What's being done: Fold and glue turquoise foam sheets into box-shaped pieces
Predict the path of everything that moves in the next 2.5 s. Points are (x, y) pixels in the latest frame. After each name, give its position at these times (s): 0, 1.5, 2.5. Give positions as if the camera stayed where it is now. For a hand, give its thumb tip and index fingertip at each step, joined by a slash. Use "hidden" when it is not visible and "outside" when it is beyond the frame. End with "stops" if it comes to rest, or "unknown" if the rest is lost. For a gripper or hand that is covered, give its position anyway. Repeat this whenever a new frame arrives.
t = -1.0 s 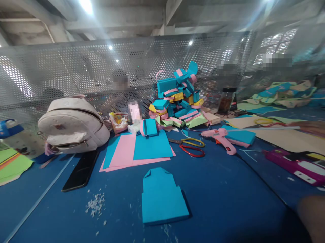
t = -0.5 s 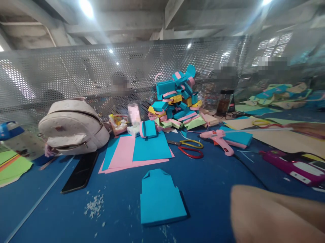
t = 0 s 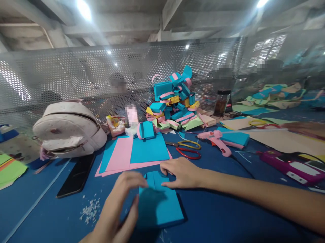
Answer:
turquoise folded foam box: (159, 201) (151, 192) (149, 191)
right hand: (164, 185)/(167, 175) (166, 162)/(169, 166) (165, 157)/(169, 164)

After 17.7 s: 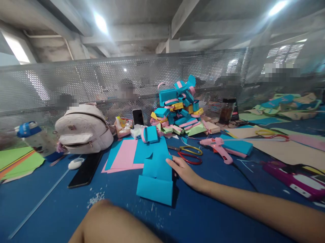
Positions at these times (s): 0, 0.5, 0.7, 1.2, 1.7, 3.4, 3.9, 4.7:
small white earbud case: (76, 163) (76, 163) (76, 163) (76, 163) (77, 163) hidden (72, 170) (71, 141)

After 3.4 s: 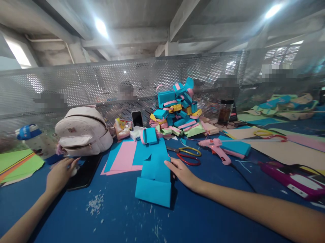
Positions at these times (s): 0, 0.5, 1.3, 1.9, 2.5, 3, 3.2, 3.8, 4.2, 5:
turquoise folded foam box: (154, 182) (154, 181) (154, 182) (154, 182) (158, 181) (164, 180) (164, 182) (166, 182) (163, 176) (164, 181)
small white earbud case: hidden (71, 172) (71, 143) hidden hidden hidden hidden hidden hidden hidden
right hand: (163, 161)/(168, 170) (163, 161)/(169, 170) (163, 161)/(168, 170) (163, 161)/(168, 170) (164, 158)/(168, 166) (168, 155)/(165, 159) (167, 160)/(166, 161) (169, 157)/(173, 164) (168, 160)/(167, 153) (171, 161)/(169, 161)

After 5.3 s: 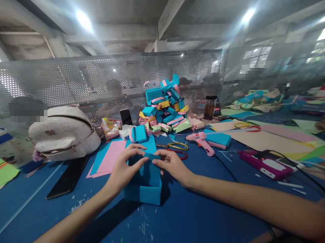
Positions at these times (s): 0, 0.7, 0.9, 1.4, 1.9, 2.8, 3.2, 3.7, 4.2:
turquoise folded foam box: (145, 180) (143, 177) (143, 177) (142, 177) (142, 184) (141, 189) (140, 189) (139, 190) (139, 184)
left hand: (146, 156)/(145, 157) (130, 128)/(130, 122) (129, 128)/(131, 120) (124, 138)/(129, 132) (146, 161)/(146, 149) (148, 164)/(152, 163) (149, 166)/(152, 166) (148, 164)/(151, 164) (145, 162)/(148, 159)
right hand: (151, 160)/(152, 158) (151, 159)/(157, 165) (151, 159)/(157, 165) (150, 160)/(158, 165) (150, 162)/(155, 168) (153, 160)/(150, 164) (153, 161)/(153, 165) stops

